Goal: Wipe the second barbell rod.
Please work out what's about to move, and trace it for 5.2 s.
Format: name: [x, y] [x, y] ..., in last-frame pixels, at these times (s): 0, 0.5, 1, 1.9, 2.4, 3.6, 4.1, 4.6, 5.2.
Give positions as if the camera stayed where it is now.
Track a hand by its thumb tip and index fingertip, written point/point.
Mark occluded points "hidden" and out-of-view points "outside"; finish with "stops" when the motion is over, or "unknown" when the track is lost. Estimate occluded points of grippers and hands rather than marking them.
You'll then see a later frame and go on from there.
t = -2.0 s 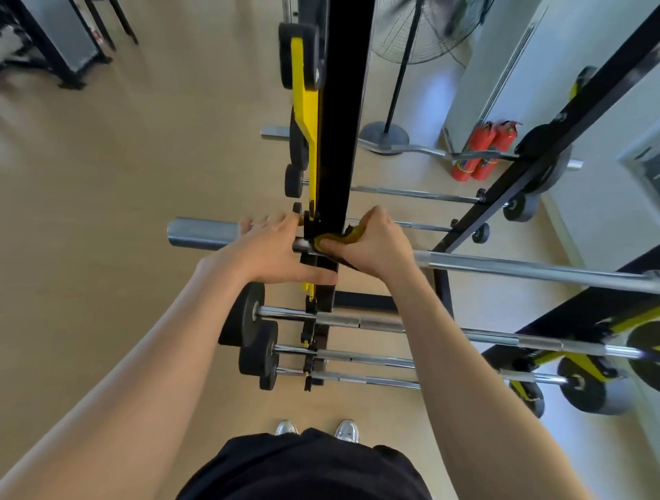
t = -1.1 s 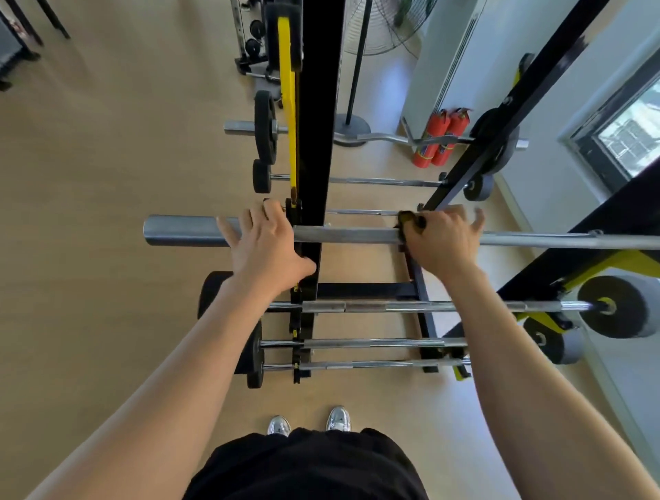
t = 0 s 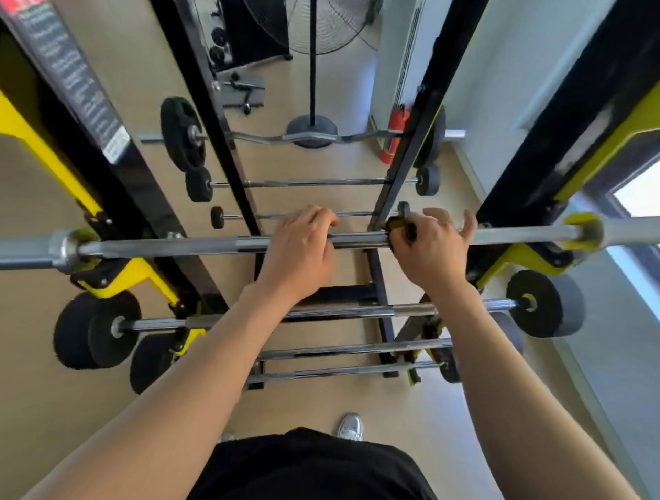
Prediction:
yellow cleaning cloth: [400, 229] [455, 229] [487, 234] [487, 233] [512, 230] [510, 237] [573, 217] [541, 216] [526, 227]
left hand: [325, 239]/[335, 222] [428, 256]/[430, 226] [415, 259]/[421, 232] [433, 245]/[424, 239] [430, 245]/[423, 241] [428, 260]/[419, 243] [439, 247]/[427, 238] [435, 238]/[425, 238] [437, 243]/[425, 243]
right hand: [399, 226]/[404, 240] [440, 247]/[437, 232] [495, 227]/[491, 234] [478, 240]/[479, 232] [519, 226]/[514, 226] [496, 242]/[507, 220] [565, 233]/[572, 227] [517, 235]/[517, 241] [547, 250]/[538, 237]

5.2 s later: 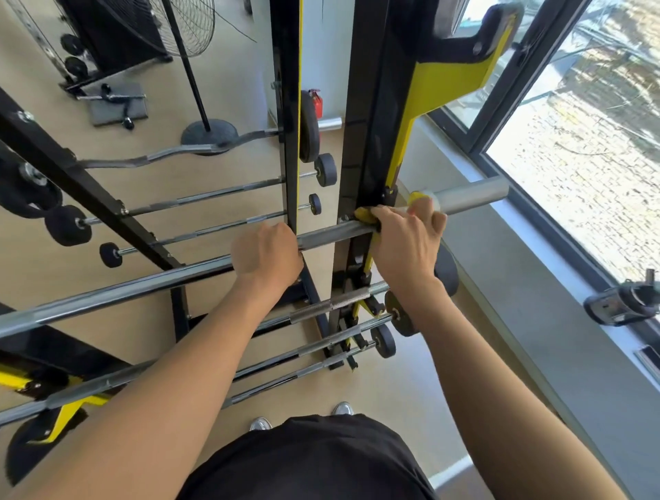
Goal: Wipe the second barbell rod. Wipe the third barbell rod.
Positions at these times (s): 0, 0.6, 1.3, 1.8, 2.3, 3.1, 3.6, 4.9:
yellow cleaning cloth: [367, 216] [324, 230] [292, 349] [247, 416] [234, 376] [219, 353] [270, 324] [25, 408]
left hand: [295, 249]/[282, 252] [308, 246]/[295, 234] [280, 318]/[291, 330] [234, 409]/[226, 408] [212, 387]/[192, 360] [182, 375]/[189, 351] [199, 375]/[203, 346] outside
right hand: [387, 236]/[380, 224] [327, 259]/[320, 231] [307, 337]/[306, 299] [272, 390]/[271, 397] [279, 361]/[256, 352] [230, 349]/[220, 334] [281, 334]/[274, 315] [39, 419]/[36, 405]

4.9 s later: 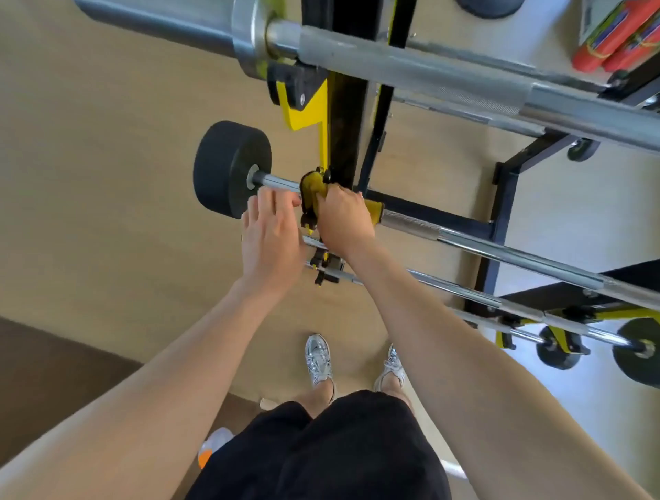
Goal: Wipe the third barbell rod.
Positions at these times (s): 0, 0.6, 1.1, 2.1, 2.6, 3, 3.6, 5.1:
yellow cleaning cloth: [318, 194] [260, 170] [260, 172] [319, 212] [362, 193] [369, 207] [372, 207] [406, 217]
left hand: [290, 227]/[293, 204] [225, 204]/[224, 152] [231, 194]/[224, 148] [261, 207]/[240, 154] [323, 233]/[317, 209] [309, 221]/[310, 181] [312, 214]/[313, 194] [315, 213]/[315, 191]
right hand: [324, 212]/[323, 197] [268, 195]/[268, 179] [249, 206]/[264, 173] [335, 221]/[326, 212] [342, 222]/[347, 201] [382, 216]/[386, 213] [385, 206]/[388, 223] [424, 229]/[423, 230]

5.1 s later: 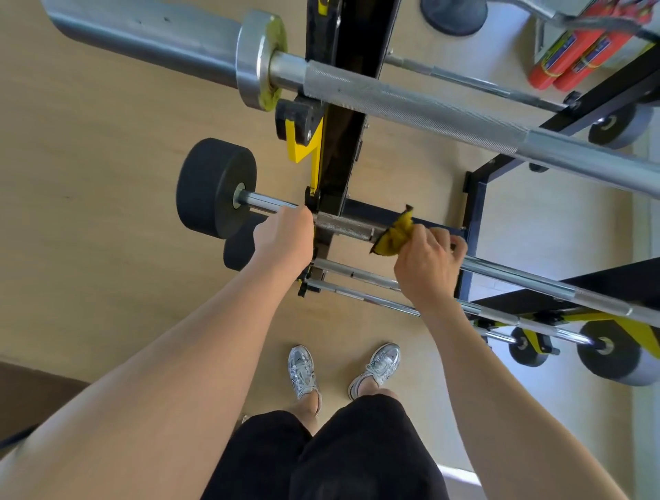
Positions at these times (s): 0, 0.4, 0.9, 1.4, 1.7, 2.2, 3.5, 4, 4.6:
yellow cleaning cloth: [395, 235] [364, 218] [400, 239] [388, 240] [381, 232] [370, 232] [602, 289] outside outside
left hand: [306, 233]/[305, 210] [308, 234]/[307, 208] [315, 238]/[312, 217] [312, 237]/[309, 213] [311, 235]/[308, 208] [317, 255]/[304, 203] [587, 317]/[579, 303] [597, 322]/[591, 311] [600, 336]/[588, 313]
right hand: [413, 246]/[412, 248] [371, 231]/[375, 230] [407, 256]/[409, 235] [405, 268]/[405, 224] [379, 254]/[390, 233] [384, 262]/[387, 226] [589, 327]/[592, 289] outside outside

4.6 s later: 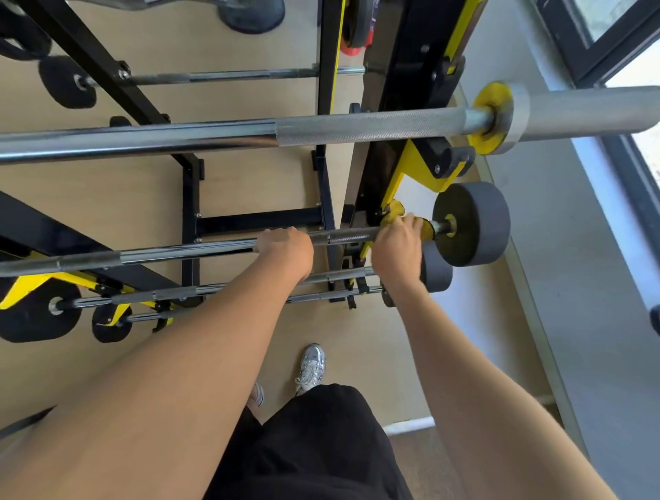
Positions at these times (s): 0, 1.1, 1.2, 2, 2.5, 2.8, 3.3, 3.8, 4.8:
yellow cleaning cloth: [402, 220] [418, 237] [411, 232] [362, 222] [304, 226] [330, 221] [278, 240] [268, 240] [359, 231]
left hand: [288, 273]/[289, 254] [289, 264]/[294, 254] [289, 264]/[294, 254] [274, 245]/[278, 238] [269, 244]/[275, 240] [267, 252]/[264, 242] [257, 251]/[259, 243] [257, 259]/[259, 239] [268, 249]/[258, 246]
right hand: [392, 234]/[393, 234] [442, 225]/[427, 229] [415, 230]/[400, 237] [354, 242]/[357, 232] [303, 243]/[300, 242] [333, 234]/[329, 243] [279, 253]/[270, 246] [269, 256]/[263, 235] [369, 239]/[368, 233]

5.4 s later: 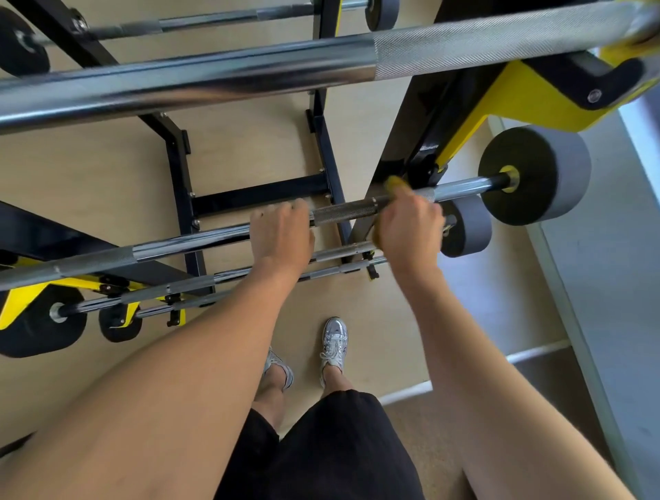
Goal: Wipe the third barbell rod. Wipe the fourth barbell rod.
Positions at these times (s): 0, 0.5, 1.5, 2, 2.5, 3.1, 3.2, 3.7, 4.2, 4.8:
yellow cleaning cloth: [394, 192] [387, 202] [306, 285] [278, 321] [271, 279] [257, 283] [272, 271] [234, 283] [250, 269] [310, 256]
left hand: [308, 228]/[299, 223] [307, 226]/[296, 225] [318, 271]/[319, 268] [279, 320]/[271, 319] [265, 268]/[262, 279] [225, 262]/[227, 258] [206, 267]/[210, 264] [185, 261]/[192, 271] [202, 262]/[203, 271] [252, 266]/[249, 271]
right hand: [402, 201]/[393, 185] [402, 198]/[393, 187] [301, 278]/[313, 267] [294, 320]/[299, 319] [270, 254]/[288, 248] [244, 276]/[253, 256] [269, 260]/[277, 253] [227, 285]/[227, 268] [230, 275]/[227, 265] [306, 259]/[305, 251]

